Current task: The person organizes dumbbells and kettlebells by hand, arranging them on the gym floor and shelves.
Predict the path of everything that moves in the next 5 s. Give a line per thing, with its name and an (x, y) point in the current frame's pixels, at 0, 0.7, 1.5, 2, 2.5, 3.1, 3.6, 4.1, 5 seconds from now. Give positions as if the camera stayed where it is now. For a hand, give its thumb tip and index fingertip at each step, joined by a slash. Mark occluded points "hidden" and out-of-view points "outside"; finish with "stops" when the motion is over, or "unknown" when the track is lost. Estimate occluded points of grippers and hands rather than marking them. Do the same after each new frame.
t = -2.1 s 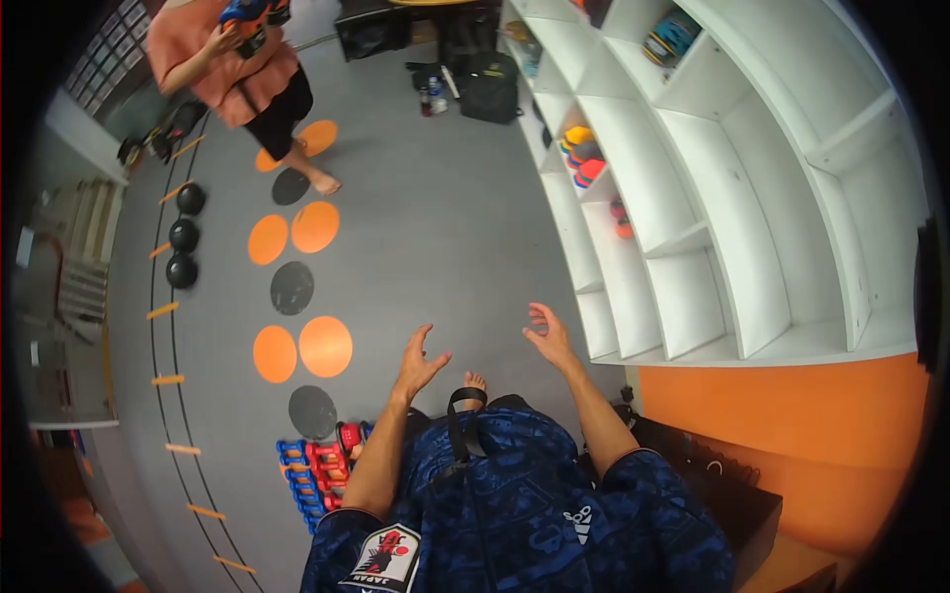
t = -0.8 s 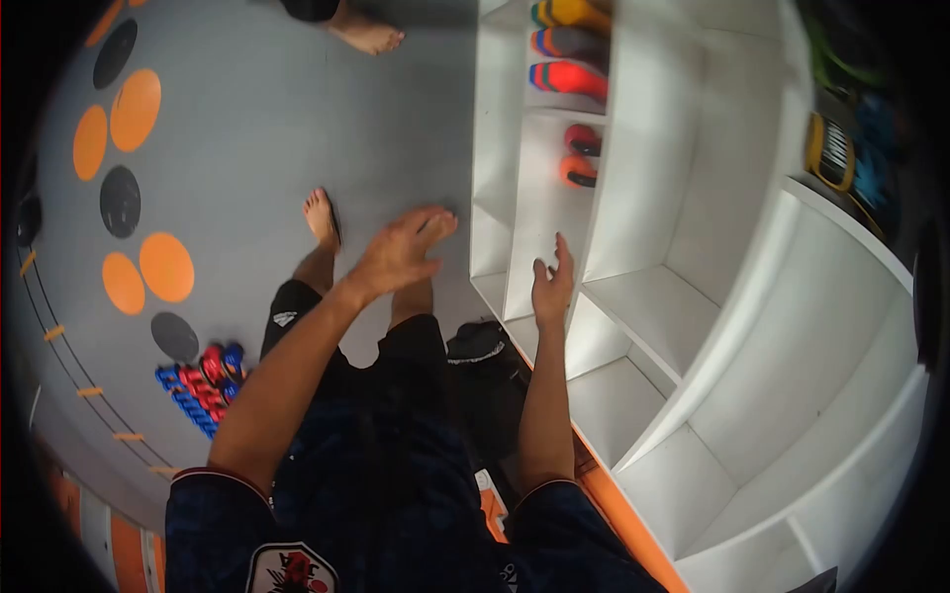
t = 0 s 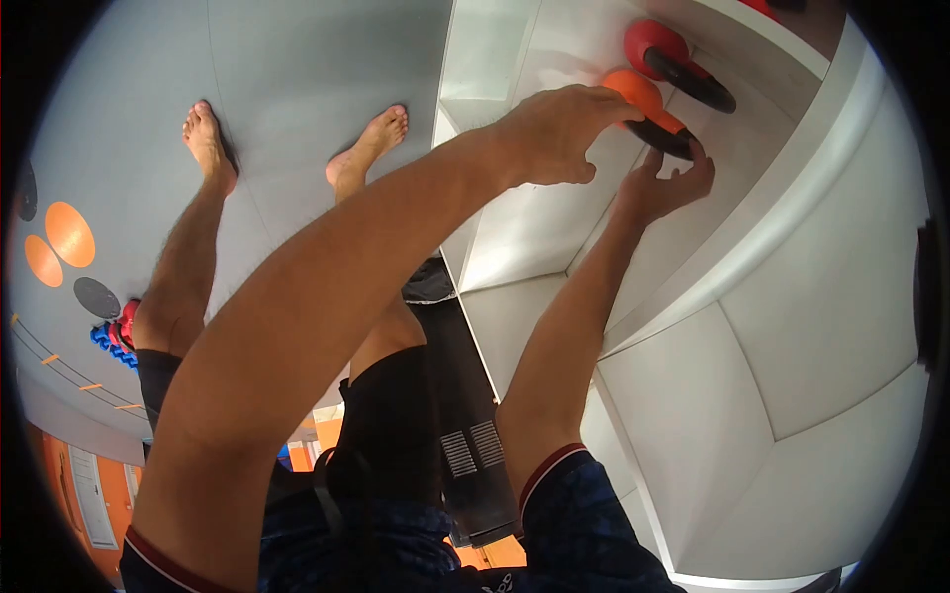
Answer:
orange kettlebell: (643, 107) (610, 110) (365, 359) (225, 557) (172, 560) (219, 516) (230, 498) (217, 475) (191, 349)
left hand: (584, 165)/(633, 118) (577, 148)/(597, 137) (361, 442)/(371, 432) outside outside (243, 543)/(240, 538) (245, 525)/(243, 520) (233, 496)/(227, 494) (200, 367)/(197, 358)
right hand: (651, 149)/(694, 142) (596, 153)/(621, 141) (384, 456)/(381, 460) outside outside (239, 538)/(229, 531) (244, 514)/(233, 505) (227, 493)/(220, 488) (190, 364)/(190, 361)

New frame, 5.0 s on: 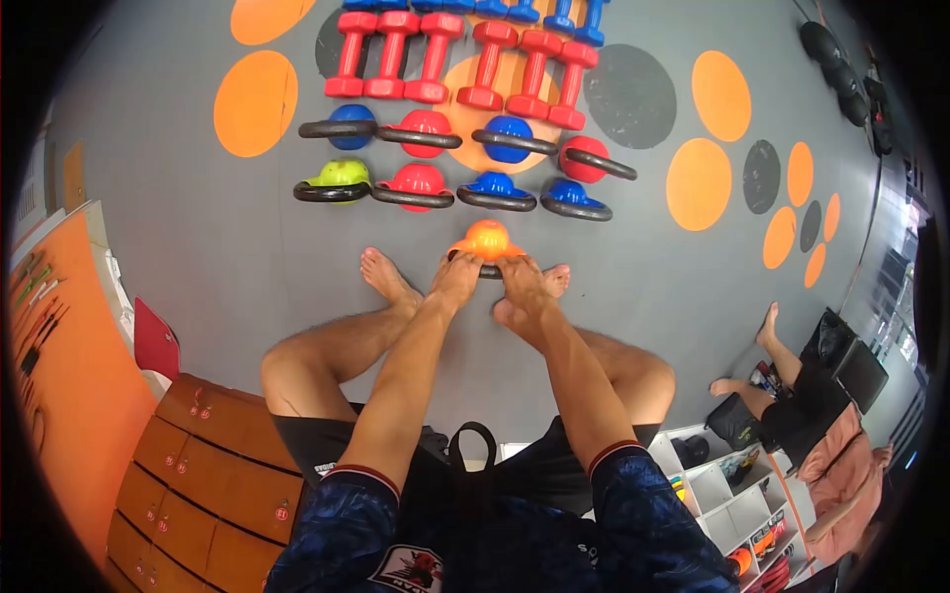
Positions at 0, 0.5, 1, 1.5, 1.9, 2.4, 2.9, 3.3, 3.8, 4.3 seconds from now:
left hand: (471, 270)/(479, 262) (464, 264)/(475, 247) (431, 359)/(449, 322) (456, 567)/(452, 551) outside/(564, 583) (617, 587)/(672, 557) (630, 585)/(661, 572) (650, 575)/(671, 562) (668, 555)/(684, 544) (647, 533)/(657, 527)
right hand: (508, 281)/(499, 268) (508, 266)/(499, 247) (559, 369)/(554, 330) (581, 539)/(630, 497) (569, 580)/(631, 549) (585, 586)/(610, 579) outside (623, 583)/(624, 584) (638, 569)/(638, 569) (634, 535)/(636, 533)

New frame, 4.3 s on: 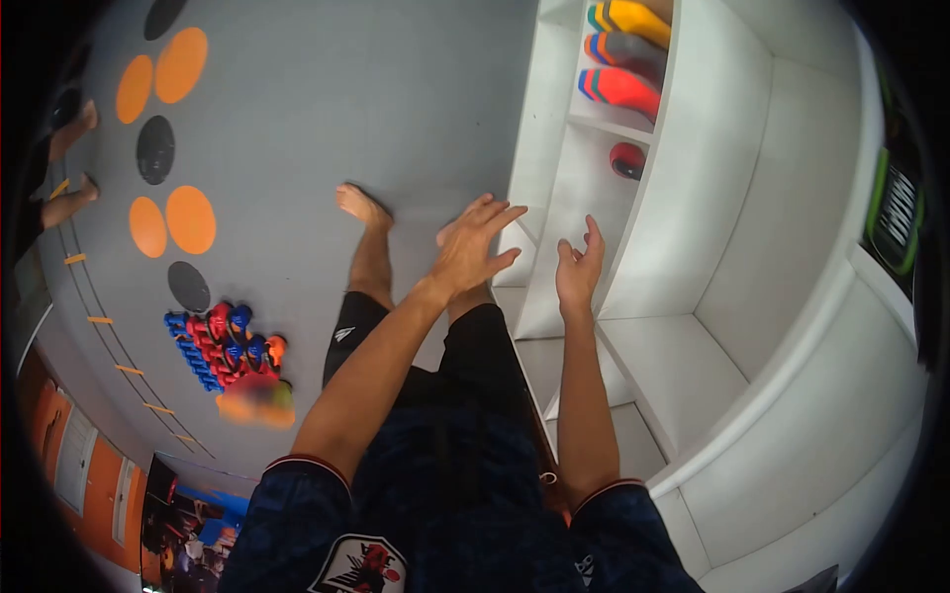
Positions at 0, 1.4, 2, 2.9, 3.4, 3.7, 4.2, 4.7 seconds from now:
red kettlebell: (626, 160) (612, 179) (482, 240) (323, 298) (279, 371) (270, 415) (257, 431) (231, 420)
left hand: (512, 251)/(520, 208) (581, 186)/(583, 190) (459, 252)/(463, 251) (318, 370)/(311, 351) (289, 433)/(278, 419) (285, 460)/(277, 454) (266, 470)/(260, 465) (238, 458)/(228, 450)
right hand: (564, 243)/(589, 218) (602, 218)/(602, 204) (498, 268)/(491, 255) (341, 353)/(334, 339) (281, 414)/(273, 401) (273, 453)/(266, 443) (252, 457)/(248, 452) (222, 439)/(222, 437)

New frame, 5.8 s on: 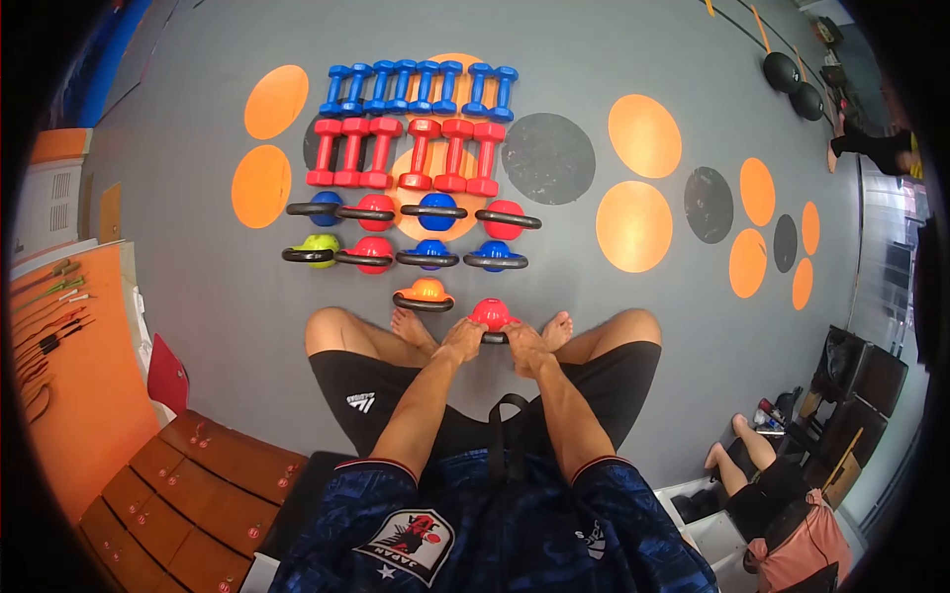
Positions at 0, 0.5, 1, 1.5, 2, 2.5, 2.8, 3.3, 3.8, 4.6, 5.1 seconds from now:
red kettlebell: (491, 319) (490, 296) stops
left hand: (473, 340)/(481, 334) (472, 312)/(483, 302) (429, 358)/(435, 325) (322, 426)/(308, 402) (315, 444)/(310, 420) (454, 513)/(466, 506) (472, 542)/(482, 536) (370, 561)/(377, 543) (193, 477)/(192, 460) (90, 334)/(93, 324) (54, 167)/(60, 156)
right hand: (512, 341)/(504, 331) (508, 320)/(498, 302) (570, 342)/(567, 328) (602, 454)/(603, 441) (574, 552)/(573, 537) outside outside (508, 592)/(509, 584) (401, 541)/(399, 529) (161, 286)/(164, 269) (115, 164)/(119, 145)

